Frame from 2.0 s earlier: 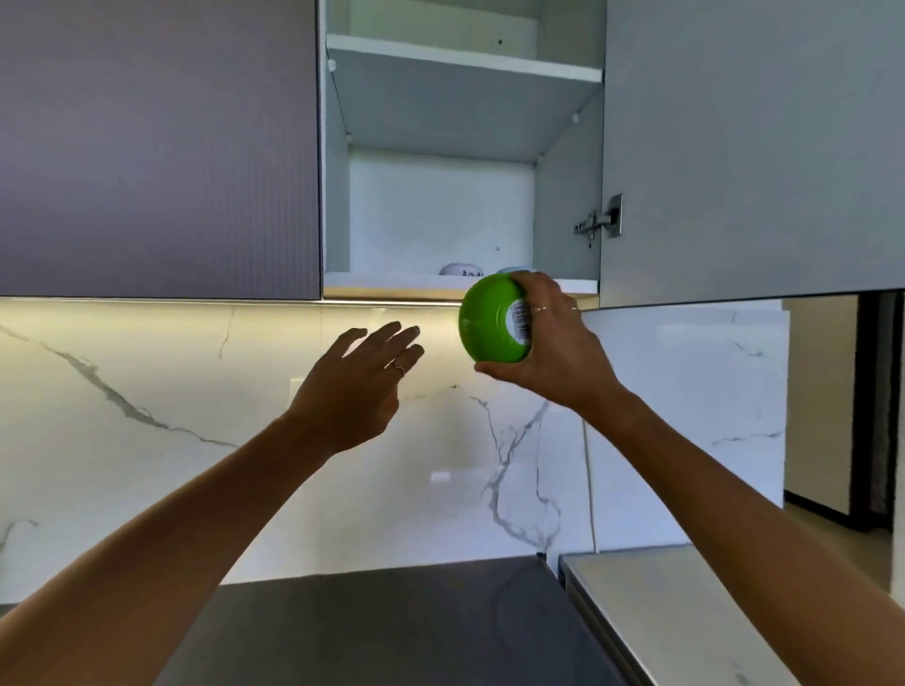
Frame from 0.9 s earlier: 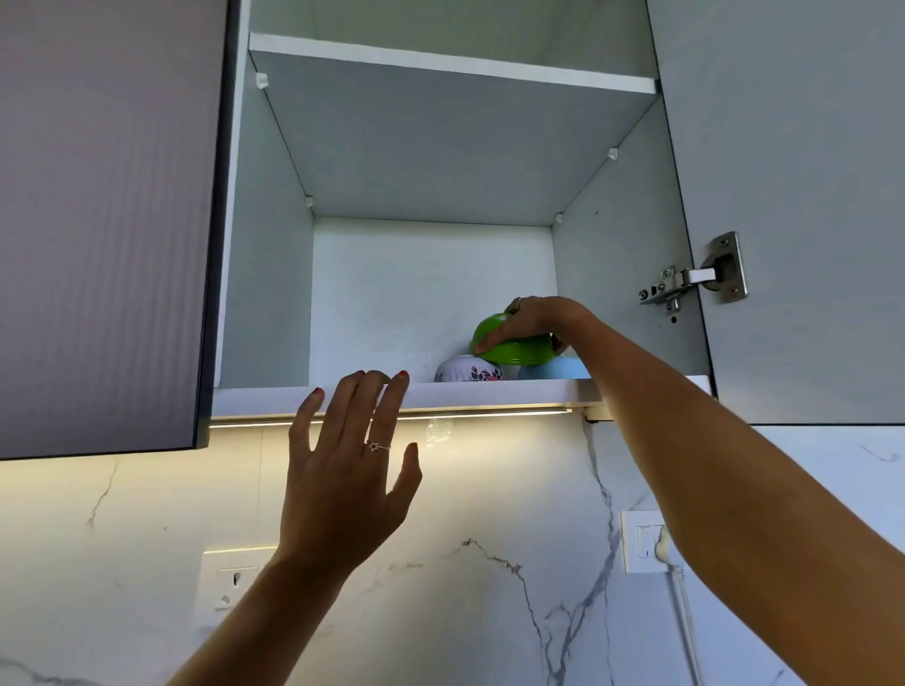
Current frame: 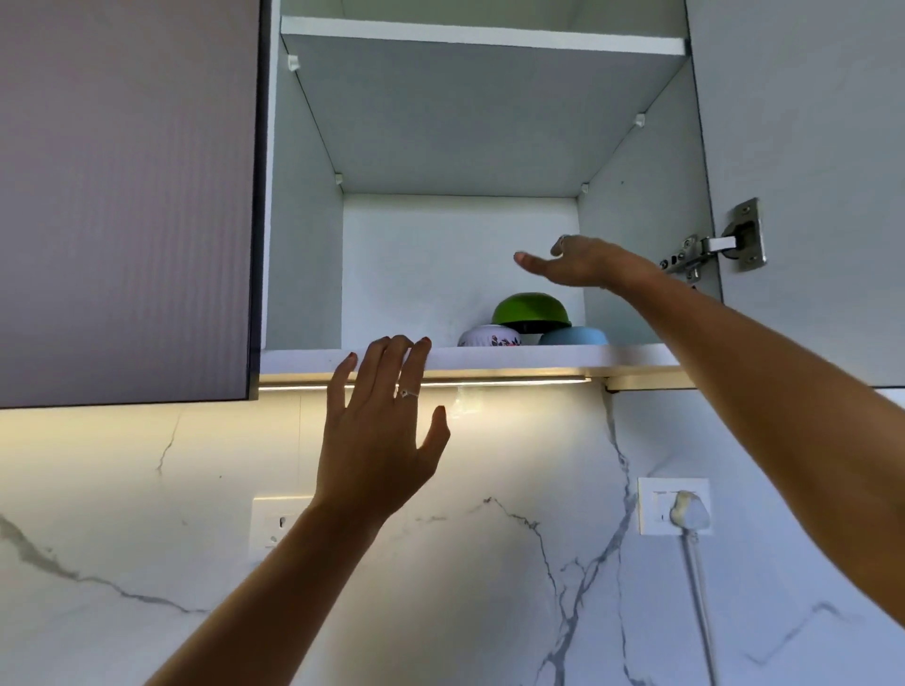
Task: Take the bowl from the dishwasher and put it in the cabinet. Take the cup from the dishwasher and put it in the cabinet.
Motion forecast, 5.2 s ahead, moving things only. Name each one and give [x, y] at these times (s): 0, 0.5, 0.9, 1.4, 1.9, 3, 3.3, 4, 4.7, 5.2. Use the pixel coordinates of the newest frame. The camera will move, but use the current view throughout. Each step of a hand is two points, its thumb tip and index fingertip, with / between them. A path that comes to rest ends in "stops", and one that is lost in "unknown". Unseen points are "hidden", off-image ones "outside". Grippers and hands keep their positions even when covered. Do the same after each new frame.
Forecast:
left hand: [432, 409]/[415, 349] [612, 629]/[584, 543] unknown
right hand: [515, 255]/[559, 250] [861, 473]/[740, 414] unknown

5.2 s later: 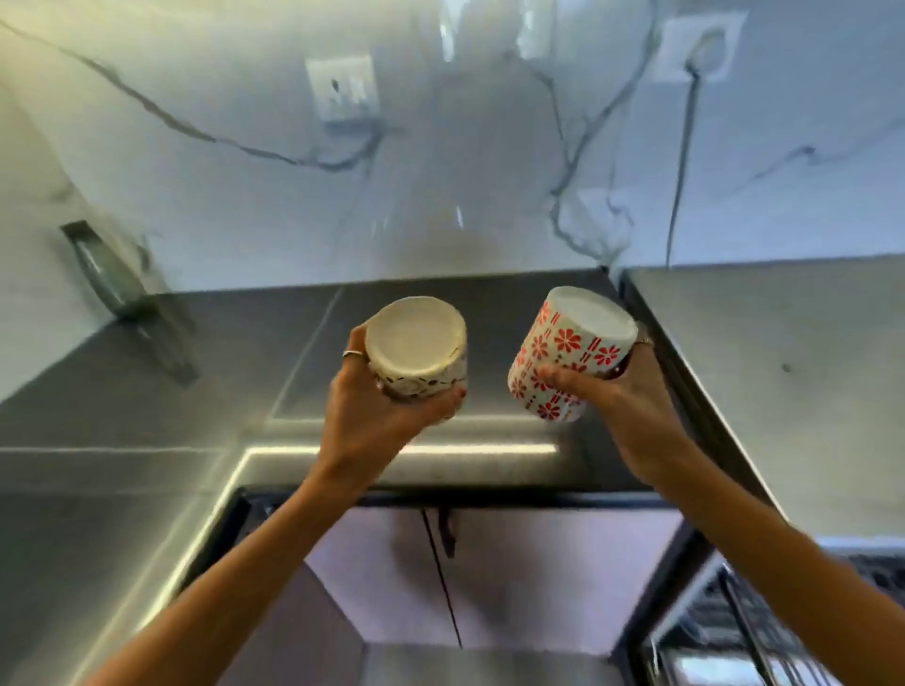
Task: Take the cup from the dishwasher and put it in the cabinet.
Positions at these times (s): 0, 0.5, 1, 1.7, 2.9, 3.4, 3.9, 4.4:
black diamond-patterned mug: [417, 351] outside outside outside outside outside stops
red flower-patterned mug: [568, 354] outside outside outside outside outside stops
left hand: [467, 402]/[406, 325] outside outside outside outside [469, 131]/[497, 78] [747, 384]/[815, 394] outside
right hand: [544, 375]/[579, 328] outside outside outside outside [537, 220]/[528, 214] [774, 492]/[756, 485] outside

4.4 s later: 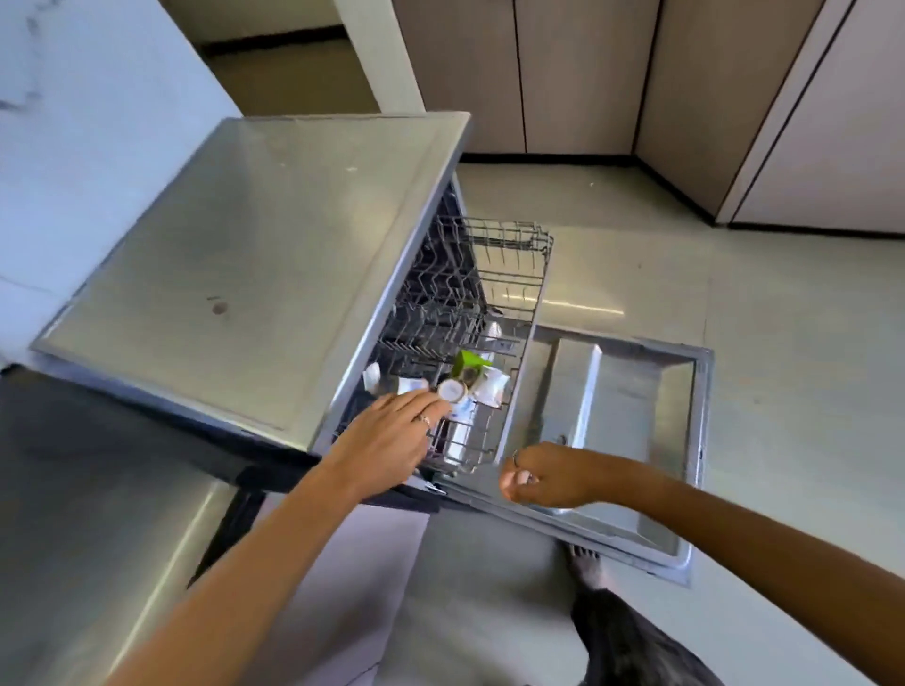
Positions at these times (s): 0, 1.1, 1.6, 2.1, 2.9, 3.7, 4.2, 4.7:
small white square bowl: [372, 378] [372, 378] [368, 369] [347, 365] [358, 393] hidden hidden hidden
small green square bowl: [470, 365] [452, 359] [455, 346] [477, 317] [428, 429] hidden hidden hidden
left hand: [415, 449]/[440, 412] [402, 405]/[391, 386] [381, 379]/[362, 376] [355, 365]/[346, 383] [364, 375]/[374, 380] unknown
right hand: [504, 485]/[518, 489] [460, 368]/[457, 348] [460, 358]/[462, 337] [482, 315]/[489, 308] [430, 371]/[420, 407] unknown

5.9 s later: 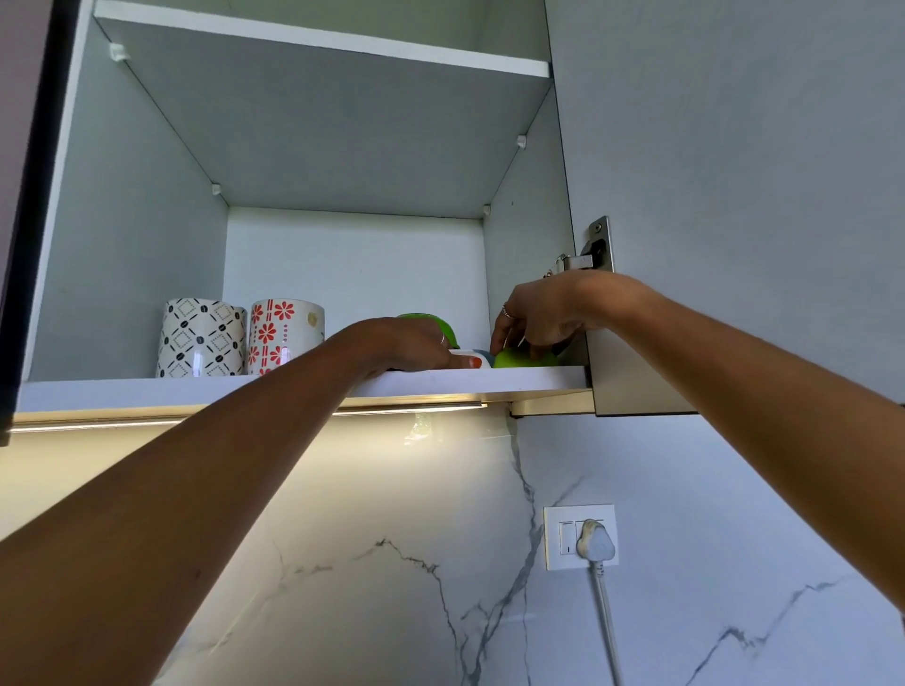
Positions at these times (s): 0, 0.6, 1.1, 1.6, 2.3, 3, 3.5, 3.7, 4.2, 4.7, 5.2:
left hand: [477, 358]/[452, 364] [479, 314]/[443, 305] [368, 251]/[369, 296] [407, 313]/[399, 380] unknown
right hand: [530, 343]/[493, 351] [536, 322]/[493, 322] [549, 265]/[503, 288] [717, 388]/[647, 403] unknown

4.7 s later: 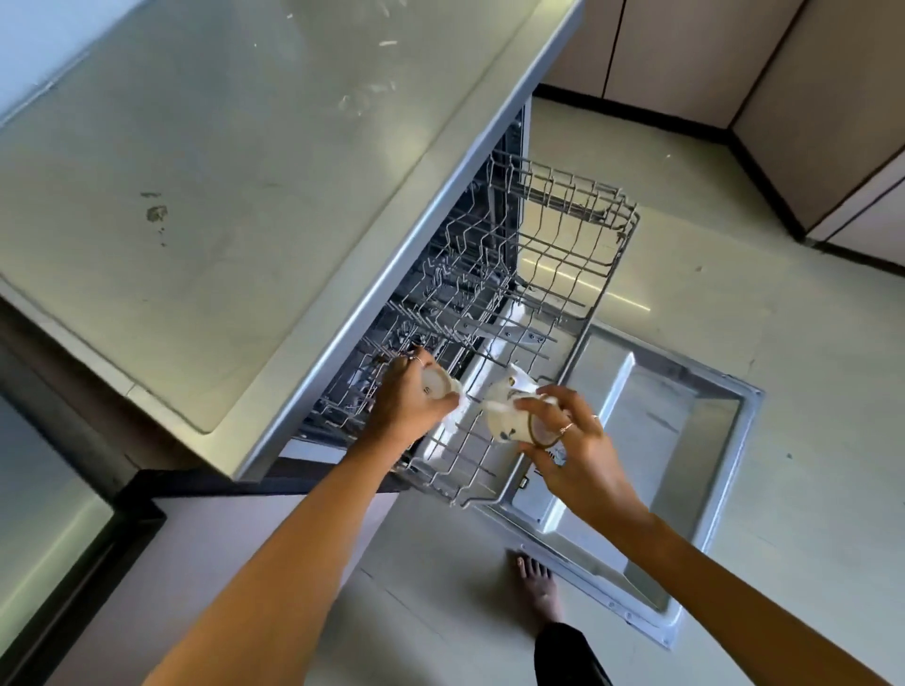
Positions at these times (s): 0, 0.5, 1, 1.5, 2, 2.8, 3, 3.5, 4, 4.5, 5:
white teacup with blue flowers: [440, 388] outside hidden hidden hidden hidden hidden hidden hidden hidden hidden
white teacup with blue flowers: [519, 420] [465, 645] hidden hidden hidden hidden hidden hidden hidden hidden hidden
left hand: [460, 398]/[438, 373] outside/[180, 643] unknown
right hand: [518, 448]/[516, 401] [459, 682]/[479, 581] unknown

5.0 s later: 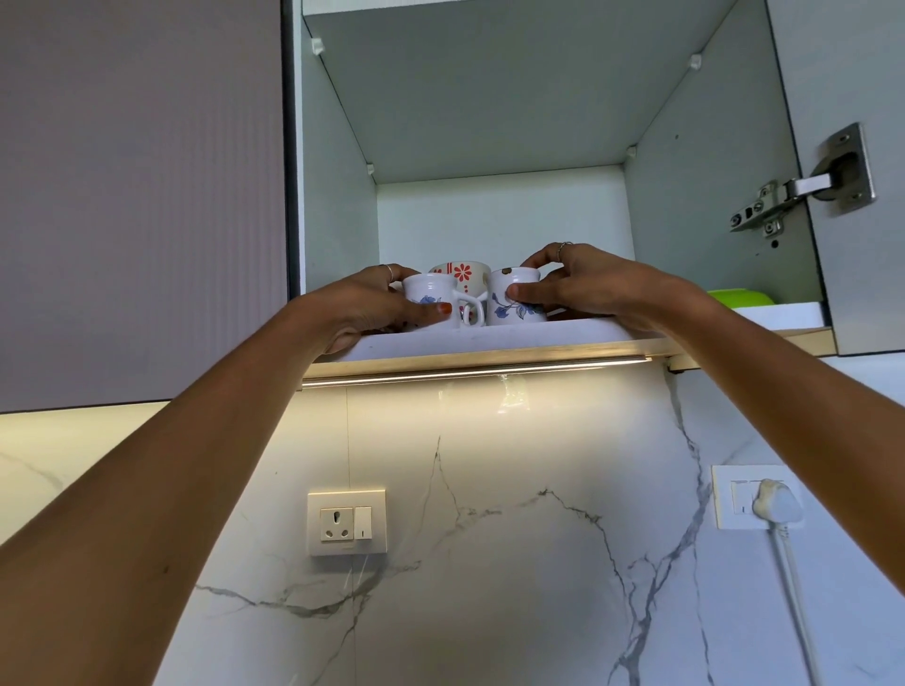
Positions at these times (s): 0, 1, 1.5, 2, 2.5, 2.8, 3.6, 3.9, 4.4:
left hand: [447, 310]/[433, 284] outside unknown
right hand: [505, 290]/[516, 277] outside unknown

